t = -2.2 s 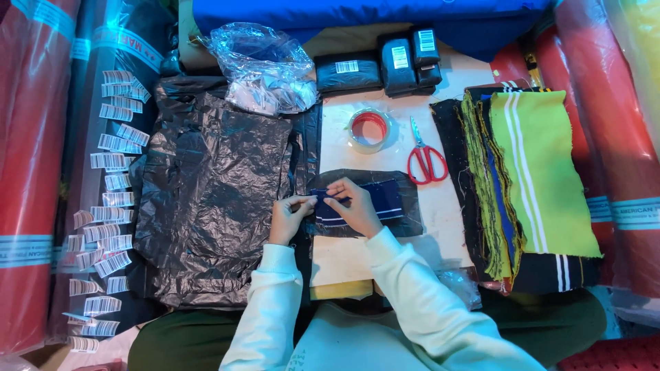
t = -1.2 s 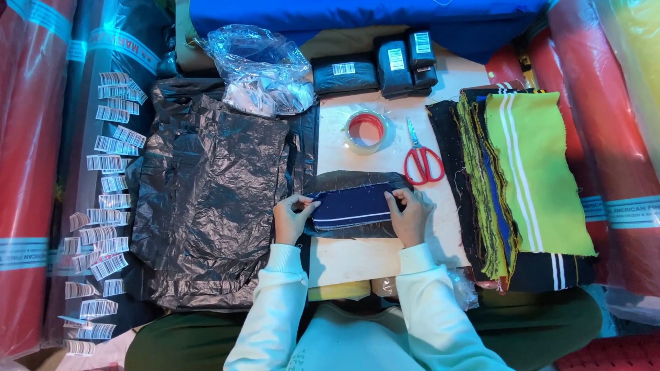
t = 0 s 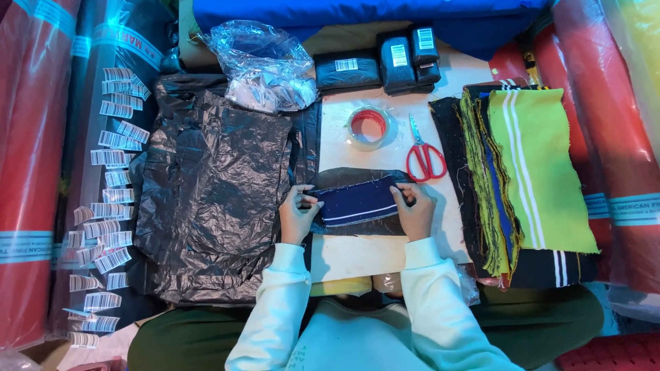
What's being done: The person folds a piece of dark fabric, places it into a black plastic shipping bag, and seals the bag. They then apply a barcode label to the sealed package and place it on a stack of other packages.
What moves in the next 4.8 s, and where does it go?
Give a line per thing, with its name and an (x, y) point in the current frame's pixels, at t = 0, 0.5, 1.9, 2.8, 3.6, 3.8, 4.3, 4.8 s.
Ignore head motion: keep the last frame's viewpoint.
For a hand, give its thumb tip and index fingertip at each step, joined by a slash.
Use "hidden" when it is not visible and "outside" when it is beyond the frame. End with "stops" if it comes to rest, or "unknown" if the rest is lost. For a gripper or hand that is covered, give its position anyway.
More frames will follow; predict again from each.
navy fabric piece with white stripes: (357, 202) (337, 200) (340, 202) (336, 201) (330, 202) (329, 200) (329, 201) (338, 204)
left hand: (319, 203)/(312, 188) (318, 201)/(311, 186) (332, 212)/(328, 197) (326, 213)/(330, 200) (321, 203)/(319, 201) (322, 203)/(320, 201) (320, 203)/(320, 202) (323, 210)/(325, 205)
right hand: (393, 188)/(396, 187) (325, 207)/(330, 199) (349, 212)/(364, 196) (342, 218)/(338, 214) (331, 226)/(327, 225) (328, 215)/(323, 202) (328, 213)/(328, 186) (338, 211)/(349, 205)

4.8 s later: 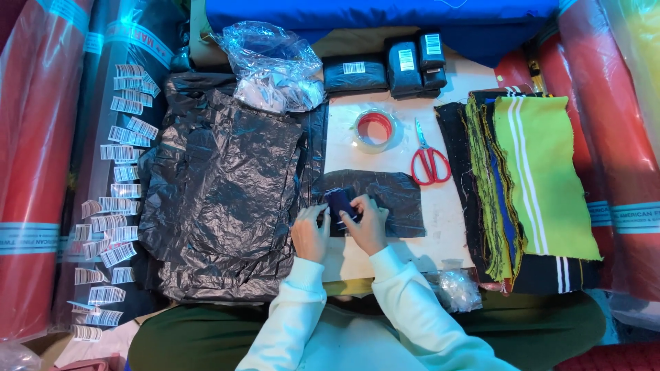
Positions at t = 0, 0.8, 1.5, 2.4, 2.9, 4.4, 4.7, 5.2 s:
navy fabric piece with white stripes: (341, 206) (356, 216) (411, 209) (367, 200) (238, 165) (432, 190) stops
crinkled black plastic sheet: (253, 185) (312, 186) (395, 217) (365, 205) (221, 176) (225, 166) hidden hidden
stack of black plastic sheets: (224, 199) (224, 199) (224, 199) (224, 199) (224, 199) (222, 186) (208, 182) (221, 183)
left hand: (326, 212)/(329, 207) (317, 236)/(319, 220) (276, 224)/(267, 203) (277, 217)/(261, 196) (275, 220)/(263, 208) (224, 203)/(224, 202) (201, 198)/(175, 169) (224, 201)/(233, 194)
right hand: (341, 213)/(352, 208) (356, 217)/(360, 213) (408, 209)/(410, 208) (369, 195)/(371, 181) (234, 162)/(240, 163) (363, 183)/(366, 176) (289, 220)/(289, 215) (284, 232)/(293, 209)

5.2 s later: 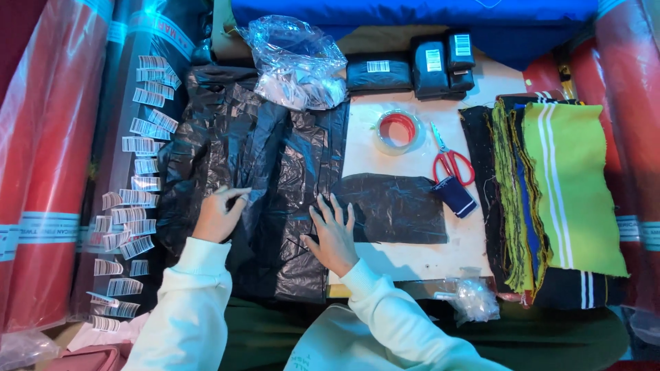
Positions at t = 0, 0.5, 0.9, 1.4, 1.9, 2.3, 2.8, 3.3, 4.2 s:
stack of black plastic sheets: (242, 180) (265, 180) (271, 177) (221, 171) (226, 170) (214, 173) (204, 176) (209, 179) (249, 182)
left hand: (241, 197)/(251, 191) (262, 196)/(261, 192) (277, 192)/(265, 193) (217, 189)/(211, 162) (207, 193)/(205, 183) (187, 192)/(184, 181) (169, 191)/(167, 178) (178, 191)/(176, 179) (249, 201)/(239, 188)
right hand: (301, 231)/(310, 209) (304, 235)/(307, 220) (262, 239)/(273, 217) (306, 197)/(309, 185) (303, 215)/(302, 194) (273, 205)/(278, 192) (280, 204)/(277, 190) (305, 195)/(309, 186) (272, 209)/(269, 203)

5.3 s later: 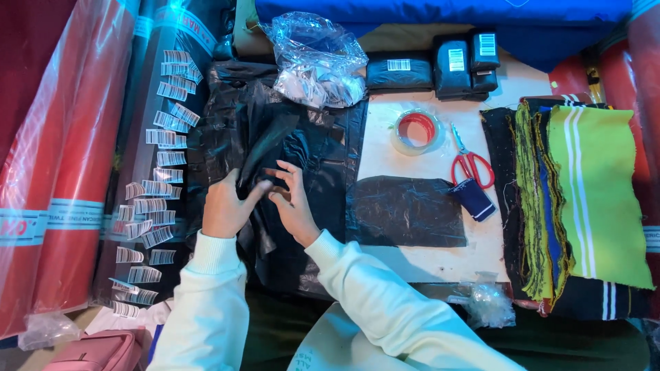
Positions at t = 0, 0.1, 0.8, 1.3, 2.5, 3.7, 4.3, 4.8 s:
black plastic sheet with jagged edge: hidden hidden (316, 171) (304, 171) (340, 182) (484, 194) stops
narrow black plastic sheet: hidden hidden hidden hidden hidden (337, 171) (358, 168) (533, 208)
stack of black plastic sheets: (256, 170) (249, 170) (213, 186) (215, 183) (218, 189) (218, 188) (223, 191) (259, 192)
left hand: (266, 182)/(242, 171) (258, 187)/(235, 169) (199, 191)/(186, 180) (210, 186)/(192, 168) (210, 190)/(193, 172) (208, 193)/(186, 170) (216, 193)/(203, 179) (324, 208)/(304, 193)
right hand: (275, 190)/(277, 164) (275, 192)/(273, 166) (291, 186)/(299, 182) (257, 176)/(267, 181) (360, 175)/(374, 156) (320, 186)/(333, 177) (372, 188)/(367, 167) (553, 217)/(584, 187)

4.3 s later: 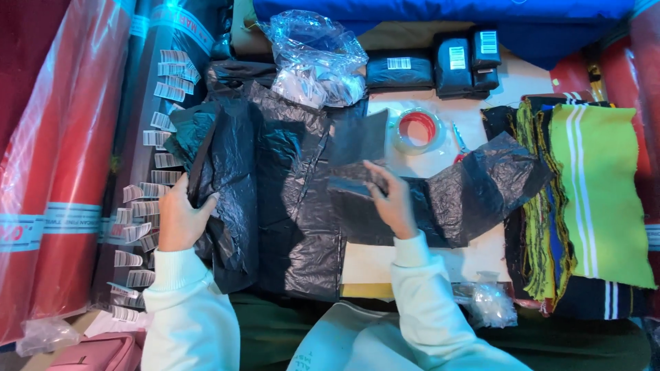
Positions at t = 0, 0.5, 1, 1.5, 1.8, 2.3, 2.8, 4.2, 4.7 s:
black plastic sheet with rounded corner: (415, 213) (415, 213) (415, 213) (415, 213) (428, 236) (392, 203) (310, 193) (308, 204) (306, 202)
black plastic sheet with jagged edge: (488, 190) (488, 190) (492, 187) (423, 205) (412, 223) (386, 196) (311, 190) (371, 210) (369, 208)
narrow black plastic sheet: (358, 165) (538, 203) (592, 224) (595, 222) (595, 222) (547, 198) (430, 209) (459, 199) (459, 199)
stack of black plastic sheets: (222, 189) (257, 189) stops
left hand: (214, 191)/(201, 177) (323, 206)/(303, 190) (454, 180)/(437, 155) (399, 197)/(404, 189) (383, 203)/(374, 193) (358, 191)/(347, 179) (270, 201)/(272, 208) (291, 227)/(291, 229) (291, 223)/(290, 231)
right hand: (372, 185)/(366, 163) (555, 212)/(585, 181) (605, 242)/(631, 214) (610, 241)/(628, 214) (609, 241)/(627, 214) (534, 231)/(552, 203) (405, 235)/(431, 208) (397, 185)/(399, 190) (396, 185)/(397, 188)

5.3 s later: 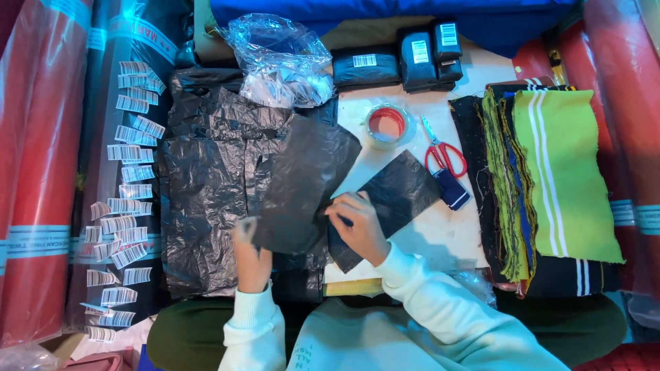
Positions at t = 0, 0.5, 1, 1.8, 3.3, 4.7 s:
black plastic sheet with rounded corner: (294, 196) (323, 212) (277, 205) stops
black plastic sheet with jagged edge: (309, 180) (327, 212) (346, 206) (345, 208) (356, 209) (356, 209)
left hand: (267, 236)/(259, 218) (333, 228)/(336, 213) (291, 223)/(296, 193) (313, 222)/(314, 197) (316, 227)/(315, 200) (330, 227)/(332, 202)
right hand: (329, 207)/(326, 217) (359, 194)/(346, 197) (358, 181)/(358, 181) (352, 186)/(369, 164) (536, 171)/(556, 168) (458, 169)/(458, 171)

